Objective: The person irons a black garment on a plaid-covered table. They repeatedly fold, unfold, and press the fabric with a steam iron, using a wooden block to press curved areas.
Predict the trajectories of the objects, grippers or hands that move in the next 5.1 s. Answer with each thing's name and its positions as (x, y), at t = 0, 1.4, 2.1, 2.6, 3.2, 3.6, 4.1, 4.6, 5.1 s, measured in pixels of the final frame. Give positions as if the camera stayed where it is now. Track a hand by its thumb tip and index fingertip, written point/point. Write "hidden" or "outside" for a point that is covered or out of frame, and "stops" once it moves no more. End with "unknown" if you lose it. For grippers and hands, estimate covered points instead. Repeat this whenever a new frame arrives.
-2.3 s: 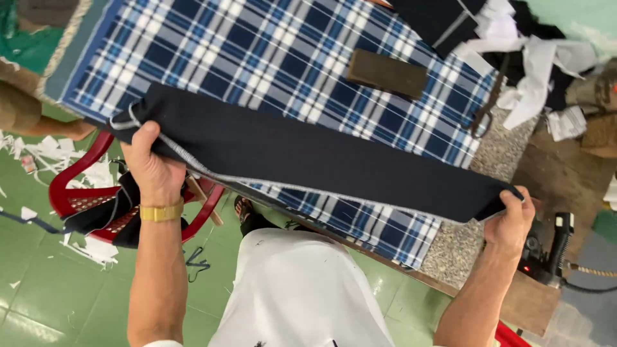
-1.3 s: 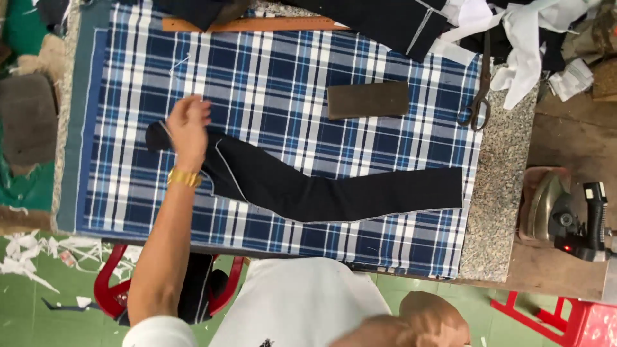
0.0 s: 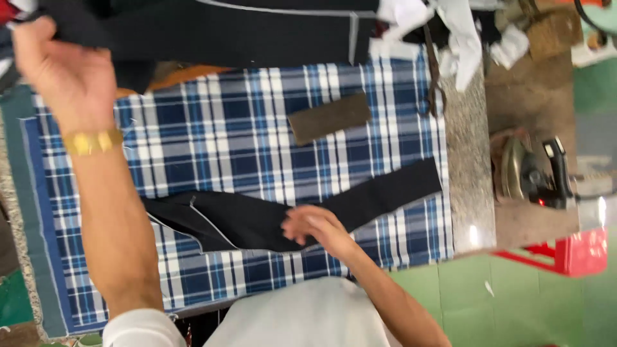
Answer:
black trouser panel with white stitched edges: (212, 34) (258, 209) (303, 204) (287, 221) (285, 224) (294, 222) (281, 261) (291, 225) (289, 216)
left hand: (58, 28)/(55, 18) (151, 303)/(131, 289) (133, 258)/(137, 250) (150, 263)/(146, 263) (140, 268)/(104, 284) (158, 275)/(155, 257) (96, 305)/(93, 303) (175, 224)/(169, 214) (213, 219)/(212, 206)
right hand: (307, 218)/(288, 217) (505, 198)/(493, 185) (503, 201)/(510, 205) (464, 199)/(461, 204) (425, 236)/(416, 221) (413, 241)/(411, 233) (446, 238)/(441, 233) (407, 191)/(403, 188) (408, 190)/(404, 182)

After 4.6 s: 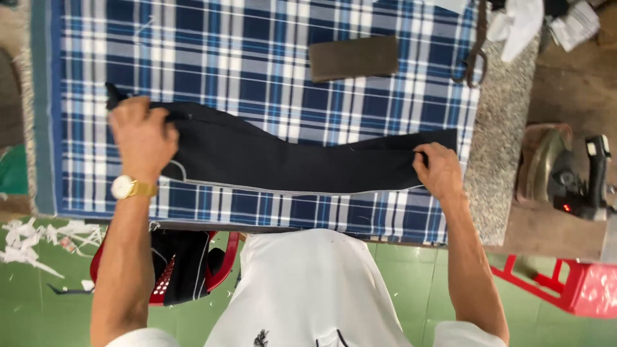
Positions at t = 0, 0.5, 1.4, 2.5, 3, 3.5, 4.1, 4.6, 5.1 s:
black trouser panel with white stitched edges: (241, 127) (241, 127) (308, 191) (418, 74) (442, 130) (417, 116) (276, 174) (286, 173) (273, 144)
black trouser panel with white stitched edges: (289, 169) (287, 165) (295, 161) (416, 116) (436, 165) (410, 145) (268, 150) (274, 140) (268, 190)
left hand: (170, 126)/(165, 113) (211, 138)/(213, 124) (214, 160)/(216, 156) (236, 181)/(223, 175) (269, 207)/(258, 208) (207, 175)/(207, 166) (130, 114)/(129, 101) (146, 123)/(146, 115) (96, 145)/(97, 139)
right hand: (418, 153)/(415, 150) (419, 154)/(418, 144) (420, 156)/(423, 147) outside unknown

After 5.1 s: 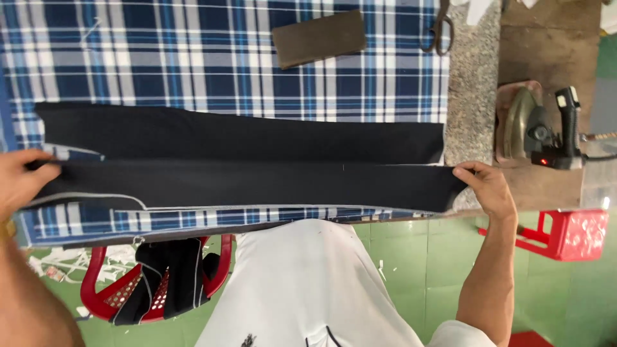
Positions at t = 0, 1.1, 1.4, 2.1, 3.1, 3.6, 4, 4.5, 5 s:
black trouser panel with white stitched edges: (251, 138) (251, 138) (251, 138) hidden hidden hidden hidden (132, 328) (123, 319)
black trouser panel with white stitched edges: (251, 185) (245, 146) (247, 144) (256, 138) (265, 138) (359, 166) (329, 187) (114, 320) (106, 316)
left hand: (59, 163)/(59, 156) (83, 130)/(80, 117) (121, 127)/(118, 99) (99, 123)/(86, 107) (240, 192)/(276, 171) (285, 214)/(322, 204) (193, 284)/(195, 264) outside outside
right hand: (455, 170)/(453, 170) (435, 132)/(438, 128) (418, 142)/(423, 121) (424, 120)/(429, 107) (396, 195)/(392, 194) unknown

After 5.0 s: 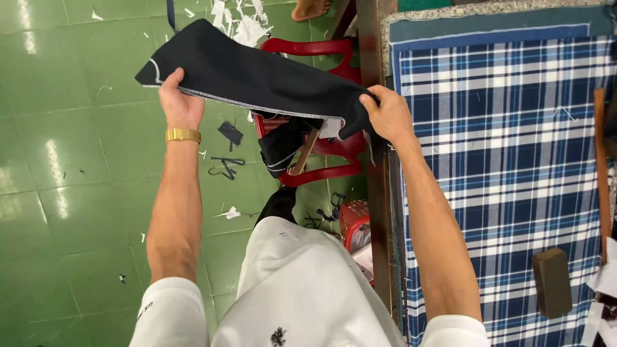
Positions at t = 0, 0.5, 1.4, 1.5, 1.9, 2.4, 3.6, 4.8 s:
black trouser panel with white stitched edges: (265, 84) (559, 303) stops
black trouser panel with white stitched edges: (281, 147) (284, 147) (437, 229) (515, 264) (502, 333) (470, 281) (601, 248) (467, 256)
left hand: (184, 68)/(180, 56) (265, 149)/(266, 131) (496, 243)/(484, 233) (544, 327)/(543, 317) (518, 338)/(503, 330) (487, 246)/(469, 243) (608, 206)/(599, 193) (503, 173)/(528, 178)
right hand: (364, 95)/(363, 96) (369, 135)/(372, 119) (440, 312)/(435, 293) (454, 321)/(450, 305) outside (521, 329)/(535, 329) outside (469, 334)/(484, 336)

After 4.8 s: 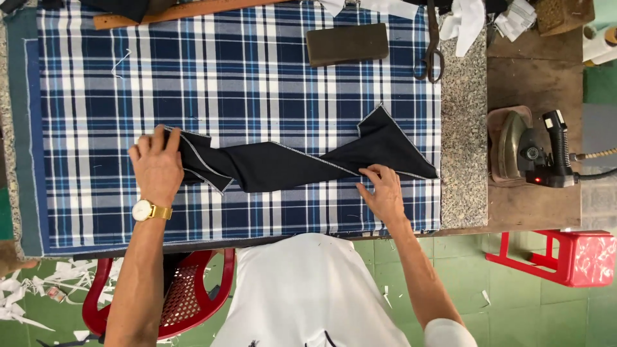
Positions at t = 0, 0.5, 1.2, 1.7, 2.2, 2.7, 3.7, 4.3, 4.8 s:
black trouser panel with white stitched edges: (284, 166) (287, 162) (261, 158) (265, 158) (270, 160) (272, 172) (250, 88) (256, 124) (248, 145)
left hand: (175, 152)/(178, 130) (168, 145)/(171, 136) (153, 171)/(156, 164) (204, 123)/(193, 106) (210, 127)/(208, 120) (188, 157)/(186, 152) unknown
right hand: (359, 184)/(361, 171) (363, 166)/(361, 164) (378, 167)/(376, 157) (382, 177)/(384, 169) (377, 189)/(379, 187) (392, 191)/(394, 188) (477, 88)/(478, 72) (408, 166)/(392, 152) (399, 191)/(389, 180)

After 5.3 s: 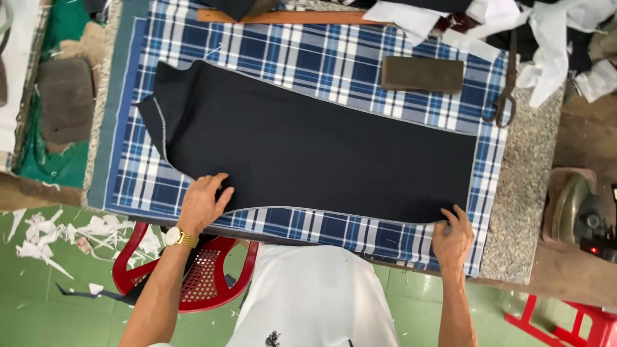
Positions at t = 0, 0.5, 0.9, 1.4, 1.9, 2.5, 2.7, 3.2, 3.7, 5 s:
black trouser panel with white stitched edges: (308, 154) (306, 150) (306, 155) (306, 154) (309, 136) (309, 137) stops
left hand: (232, 188)/(228, 177) (204, 136)/(200, 127) (214, 80)/(209, 54) (206, 67)/(205, 63) (240, 86)/(227, 62) (266, 148)/(255, 129) (255, 149)/(242, 131) (198, 151)/(179, 139) (227, 128)/(211, 107) (290, 150)/(277, 127)
right hand: (446, 221)/(442, 210) (462, 203)/(460, 198) (442, 152)/(443, 133) (448, 148)/(453, 144) (414, 153)/(430, 137) (438, 189)/(460, 175) (438, 190)/(460, 176) (439, 189)/(460, 176) (439, 190)/(461, 177) (423, 146)/(440, 129)

